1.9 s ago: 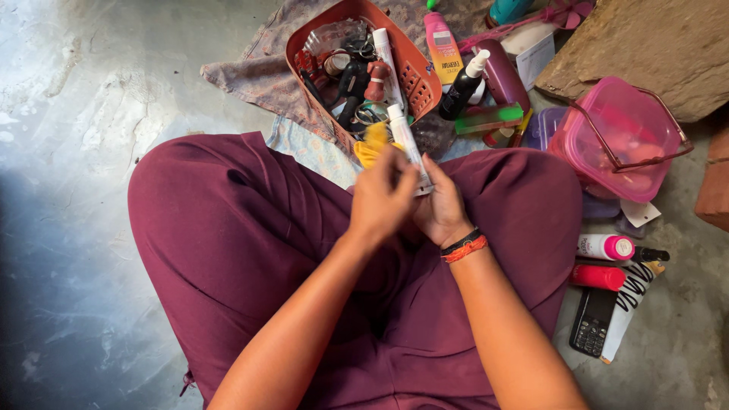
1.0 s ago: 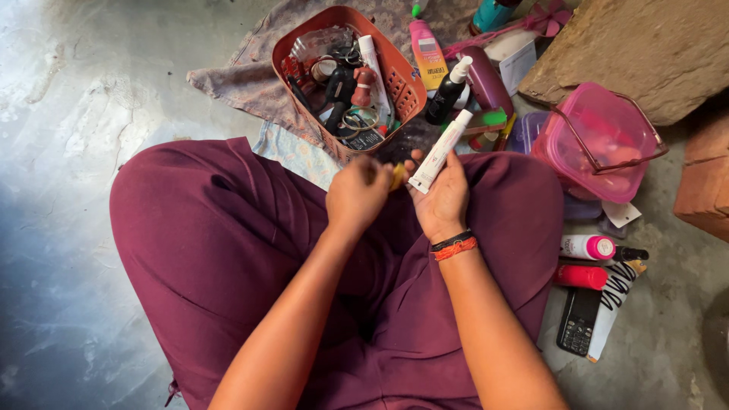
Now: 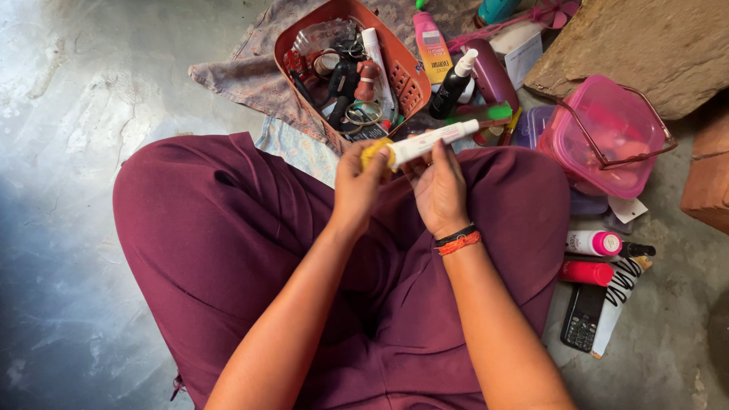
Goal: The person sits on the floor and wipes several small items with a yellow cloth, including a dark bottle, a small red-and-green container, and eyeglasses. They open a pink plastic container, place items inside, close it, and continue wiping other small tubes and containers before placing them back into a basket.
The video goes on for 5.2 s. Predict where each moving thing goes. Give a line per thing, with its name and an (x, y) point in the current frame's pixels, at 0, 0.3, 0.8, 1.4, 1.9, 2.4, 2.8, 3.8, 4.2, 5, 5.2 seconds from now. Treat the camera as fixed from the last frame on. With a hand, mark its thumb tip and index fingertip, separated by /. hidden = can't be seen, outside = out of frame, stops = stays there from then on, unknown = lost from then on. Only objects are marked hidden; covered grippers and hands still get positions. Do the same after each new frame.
yellow cloth: (377, 153) (372, 151) (373, 153) (367, 156) (359, 146) (375, 145) (437, 166) (443, 183) (415, 170) (395, 170) (387, 171)
slim white tube with narrow cap: (431, 141) (429, 142) (428, 142) (423, 143) (446, 144) (394, 162) (442, 145) (519, 145) (634, 95) (618, 116) (613, 122)
left hand: (388, 148)/(387, 145) (386, 152)/(380, 139) (387, 150)/(385, 139) (375, 139)/(383, 148) (348, 132)/(360, 133) (379, 137)/(373, 118) (436, 187)/(437, 149) (434, 186)/(441, 165) (403, 165)/(415, 158) (381, 162)/(398, 156) (370, 154)/(390, 162)
right hand: (444, 143)/(430, 134) (432, 147)/(427, 138) (432, 146)/(426, 135) (428, 146)/(419, 135) (453, 141)/(439, 124) (393, 176)/(403, 139) (450, 147)/(425, 131) (559, 111)/(547, 93) (615, 97)/(627, 72) (567, 53)/(584, 29) (418, 44)/(416, 12)

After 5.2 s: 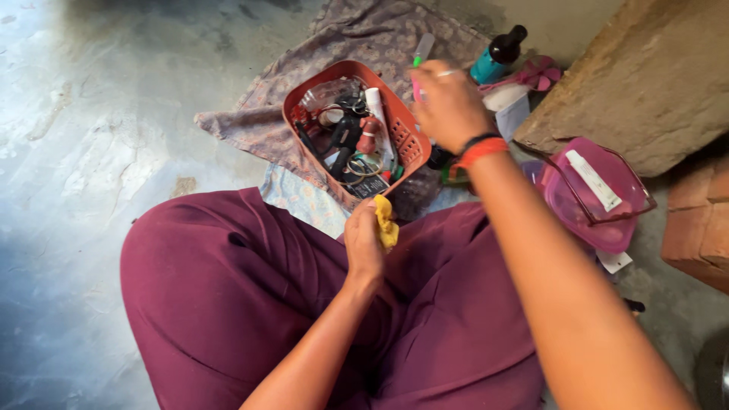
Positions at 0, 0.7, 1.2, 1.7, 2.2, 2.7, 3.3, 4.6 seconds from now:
yellow cloth: (385, 222) (378, 214) (434, 200) (398, 251) (424, 257) (454, 263) (473, 296) (435, 247)
white tube with wide cap and red marking: (379, 123) (388, 128) (381, 204) (428, 228) (436, 224) (441, 222) (466, 227) (425, 240)
left hand: (370, 206)/(388, 213) (363, 202)/(374, 197) (416, 232)/(423, 201) (429, 264)/(405, 257) (435, 271)/(398, 260) (442, 266)/(455, 226) (455, 301)/(474, 261) (424, 245)/(425, 233)
right hand: (416, 105)/(415, 77) (387, 119)/(399, 95) (442, 216)/(442, 204) (459, 209)/(459, 189) (452, 206)/(439, 186) (460, 225)/(410, 202) (491, 201)/(461, 182) (467, 201)/(430, 187)

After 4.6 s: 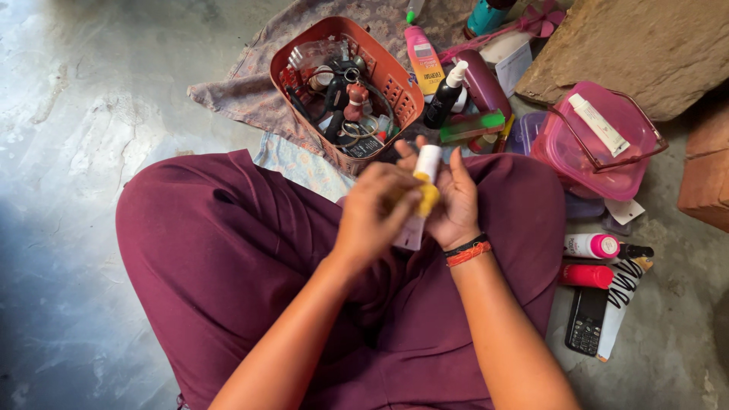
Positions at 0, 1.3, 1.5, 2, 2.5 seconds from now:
yellow cloth: (425, 196) (430, 214) (428, 240) (390, 163) (387, 172)
white tube with wide cap and red marking: (419, 196) (423, 189) (431, 183) (403, 217) (398, 193)
left hand: (413, 195)/(413, 183) (424, 224)/(428, 208) (421, 239)/(427, 226) (391, 167)/(384, 156) (381, 170)/(376, 166)
right hand: (459, 152)/(420, 141) (441, 157)/(423, 136) (453, 150)/(434, 134) (404, 175)/(377, 178) (380, 196)/(383, 179)

